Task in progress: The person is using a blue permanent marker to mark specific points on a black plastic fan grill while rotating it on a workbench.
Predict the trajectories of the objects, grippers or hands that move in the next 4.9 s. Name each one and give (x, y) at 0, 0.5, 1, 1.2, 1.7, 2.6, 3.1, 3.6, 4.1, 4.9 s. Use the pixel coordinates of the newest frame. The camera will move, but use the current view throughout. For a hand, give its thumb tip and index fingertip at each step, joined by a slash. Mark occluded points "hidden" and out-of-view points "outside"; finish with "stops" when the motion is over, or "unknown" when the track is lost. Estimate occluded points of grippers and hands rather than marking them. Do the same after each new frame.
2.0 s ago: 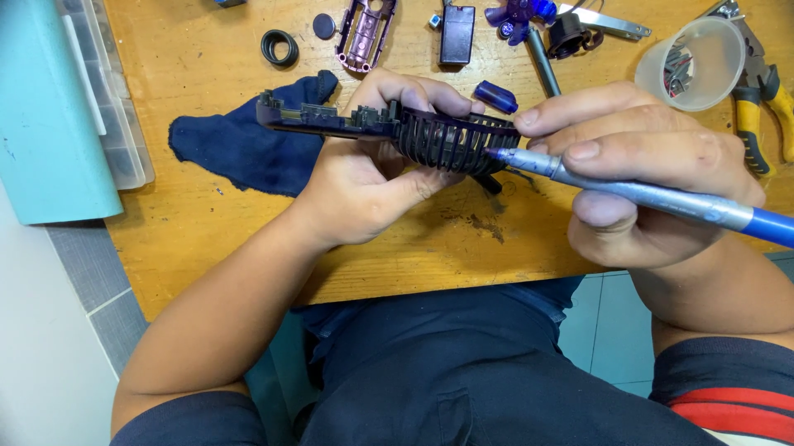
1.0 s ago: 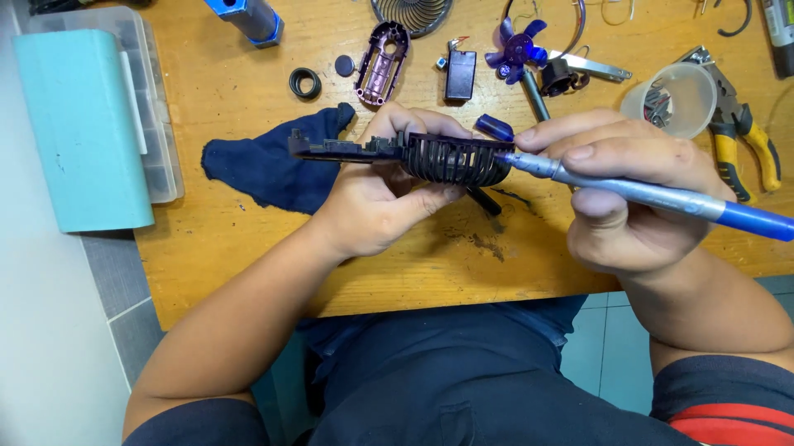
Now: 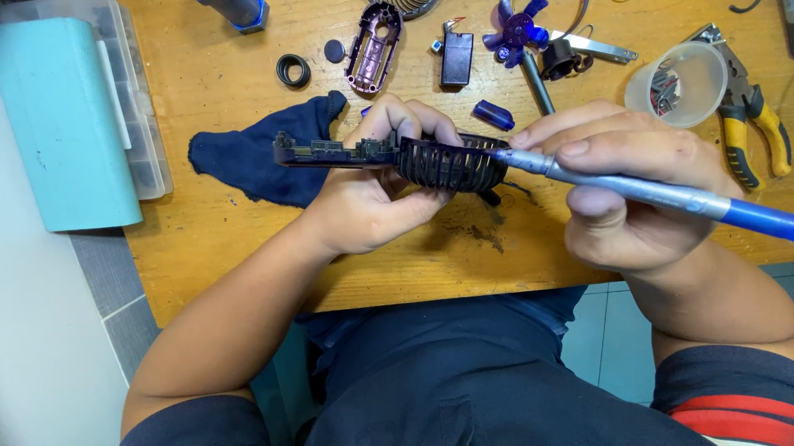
black fan grill housing with handle: (419, 160) (420, 160) (414, 155) (416, 153) (415, 152) (415, 147) (416, 144) (416, 147) (413, 139) (417, 135)
blue and silver permanent marker: (651, 192) (650, 197) (648, 189) (642, 198) (646, 186) (640, 187) (642, 176) (647, 178) (639, 196) (632, 188)
left hand: (445, 187)/(410, 152) (449, 186)/(412, 153) (447, 189)/(416, 155) (448, 185)/(419, 153) (449, 188)/(420, 154) (449, 181)/(424, 145) (451, 182)/(423, 149) (454, 185)/(421, 153) (447, 176)/(437, 150) (455, 175)/(465, 145)
right hand: (581, 199)/(563, 157) (573, 195)/(568, 153) (579, 193)/(570, 147) (569, 198)/(562, 162) (573, 193)/(565, 145) (575, 192)/(560, 155) (577, 182)/(563, 140) (584, 187)/(567, 147) (578, 202)/(555, 159) (563, 196)/(550, 150)

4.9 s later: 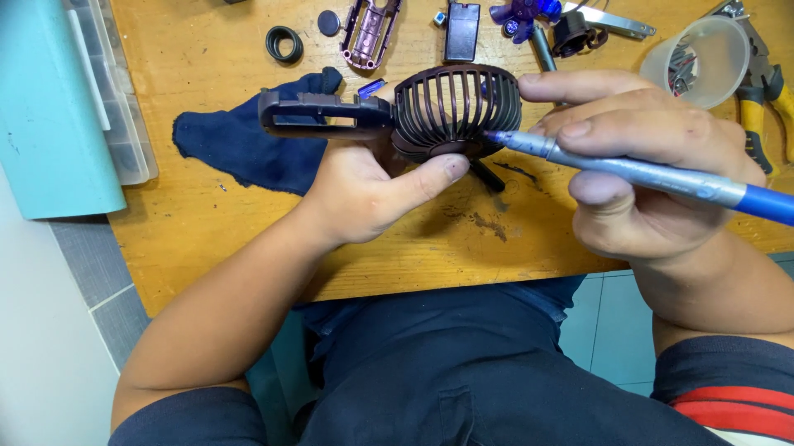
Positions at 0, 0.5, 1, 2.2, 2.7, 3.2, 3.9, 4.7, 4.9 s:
blue and silver permanent marker: (658, 175) (645, 186) (656, 172) (626, 194) (634, 190) (610, 202) (648, 190) (650, 199) (628, 219)
right hand: (580, 182)/(566, 132) (570, 185)/(562, 135) (579, 169)/(573, 119) (551, 190)/(553, 141) (559, 186)/(559, 135) (536, 198)/(536, 149) (570, 188)/(573, 140) (575, 189)/(587, 142) (546, 210)/(552, 166)

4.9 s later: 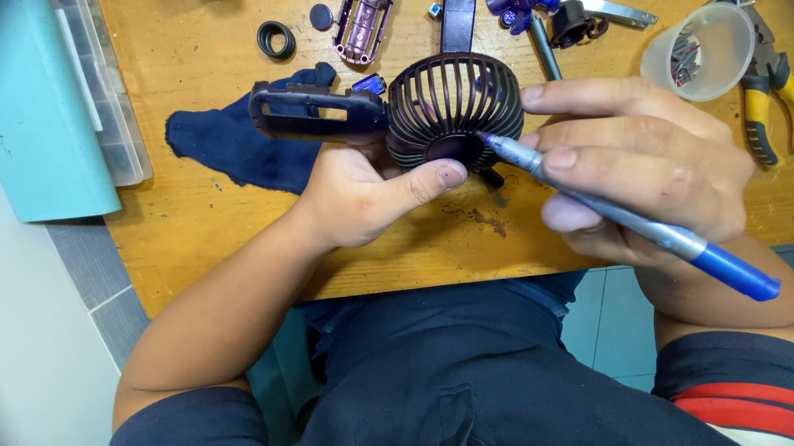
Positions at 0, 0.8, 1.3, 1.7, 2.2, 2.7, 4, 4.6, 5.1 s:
black fan grill housing with handle: (417, 111) (428, 134) (429, 140) (429, 149) (429, 136) (420, 145) (419, 152) stops
blue and silver permanent marker: (628, 217) (678, 198) (676, 207) (684, 228) (671, 217) (668, 234) (672, 222) (676, 201) (671, 203)
left hand: (456, 170)/(459, 135) (458, 199)/(471, 143) (459, 202)/(475, 152) (461, 213)/(478, 163) (458, 196)/(472, 144) (455, 199)/(448, 154) (453, 199)/(426, 164) (451, 192)/(421, 159) (453, 190)/(423, 156)
right hand: (544, 209)/(550, 163) (609, 210)/(610, 160) (613, 215)/(610, 168) (619, 232)/(618, 194) (601, 227)/(599, 182) (594, 239)/(588, 201) (593, 216)/(595, 180) (600, 209)/(584, 160) (596, 208)/(582, 156)

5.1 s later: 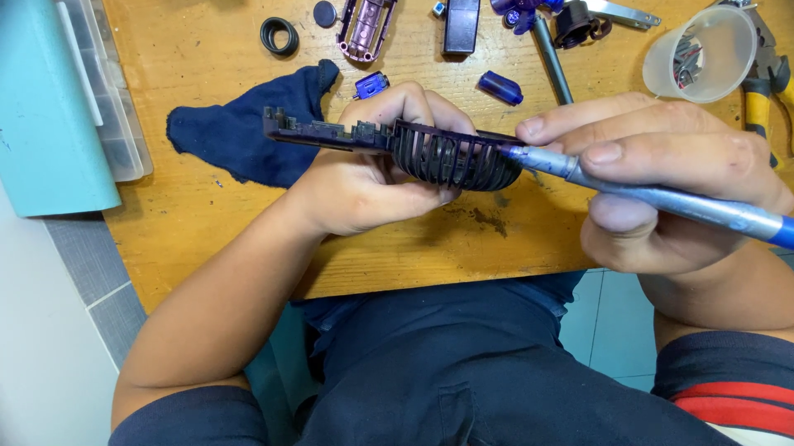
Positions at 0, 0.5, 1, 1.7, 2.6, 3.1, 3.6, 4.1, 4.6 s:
black fan grill housing with handle: (421, 149) (420, 145) (417, 136) (416, 133) (415, 133) (414, 128) (415, 121) (415, 115) (413, 104)
blue and silver permanent marker: (676, 202) (677, 205) (686, 182) (693, 164) (691, 175) (689, 178) (686, 176) (683, 170) (648, 185)
left hand: (456, 188)/(427, 154) (458, 187)/(433, 153) (456, 185)/(436, 145) (454, 180)/(443, 134) (454, 179)/(438, 138) (452, 176)/(439, 116) (456, 168)/(453, 130) (454, 164)/(469, 128) (452, 153)/(467, 116)
right hand: (600, 207)/(587, 155) (600, 201)/(592, 155) (605, 182)/(603, 135) (629, 170)/(613, 123) (631, 192)/(596, 140) (621, 191)/(598, 142) (615, 179)/(602, 133) (613, 173)/(589, 127) (577, 188)/(562, 139)

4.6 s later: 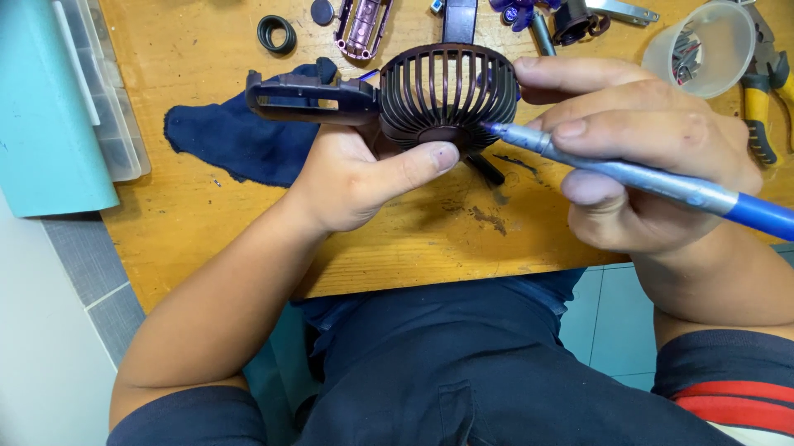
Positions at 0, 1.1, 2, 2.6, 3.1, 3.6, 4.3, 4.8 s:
black fan grill housing with handle: (411, 100) (415, 103) (415, 96) (460, 132) (479, 147) (456, 119) (446, 122) (445, 126)
blue and silver permanent marker: (646, 180) (648, 174) (670, 157) (636, 53) (646, 65) (653, 103) (612, 176) (618, 173)
left hand: (450, 150)/(465, 112) (456, 155)/(468, 119) (452, 148)/(463, 105) (479, 204)/(498, 141) (382, 86)/(479, 133) (470, 166)/(455, 66) (454, 159)/(444, 61) (456, 162)/(449, 62)
right hand: (575, 184)/(560, 134) (573, 177)/(564, 124) (603, 158)/(599, 107) (556, 125)/outside (562, 130)/(583, 23) (621, 107)/(599, 41) (543, 184)/(529, 141) (548, 183)/(543, 136)

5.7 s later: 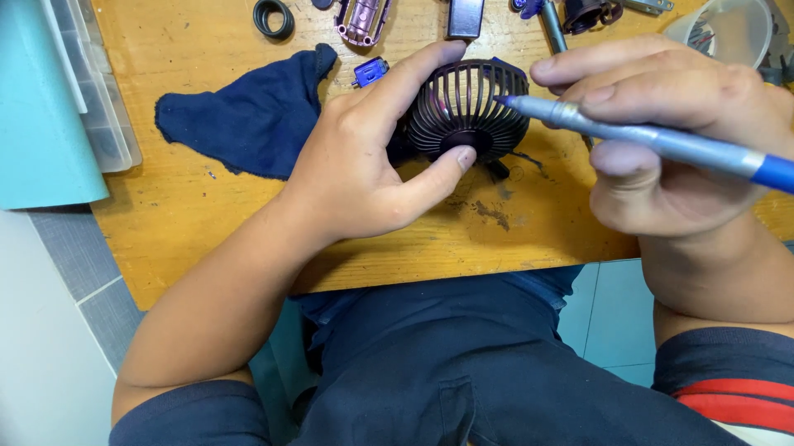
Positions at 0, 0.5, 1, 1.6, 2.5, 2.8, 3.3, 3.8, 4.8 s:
black fan grill housing with handle: (453, 114) (452, 114) (451, 113) (458, 132) (446, 103) (449, 109) (454, 112) (454, 114) (455, 120)
blue and silver permanent marker: (666, 141) (660, 135) (658, 137) (620, 115) (640, 159) (657, 137) (656, 154) (685, 149) (676, 150)
left hand: (464, 152)/(455, 49) (462, 151)/(456, 52) (460, 150)/(452, 48) (467, 160)/(461, 87) (453, 141)/(443, 38) (459, 145)/(450, 44) (461, 149)/(453, 48) (462, 146)/(453, 53) (459, 141)/(460, 60)
right hand: (605, 141)/(592, 102) (594, 144)/(574, 106) (596, 149)/(574, 110) (566, 118)/(545, 105) (568, 175)/(553, 127) (587, 152)/(571, 103) (588, 165)/(572, 121) (622, 162)/(587, 121) (609, 167)/(585, 120)

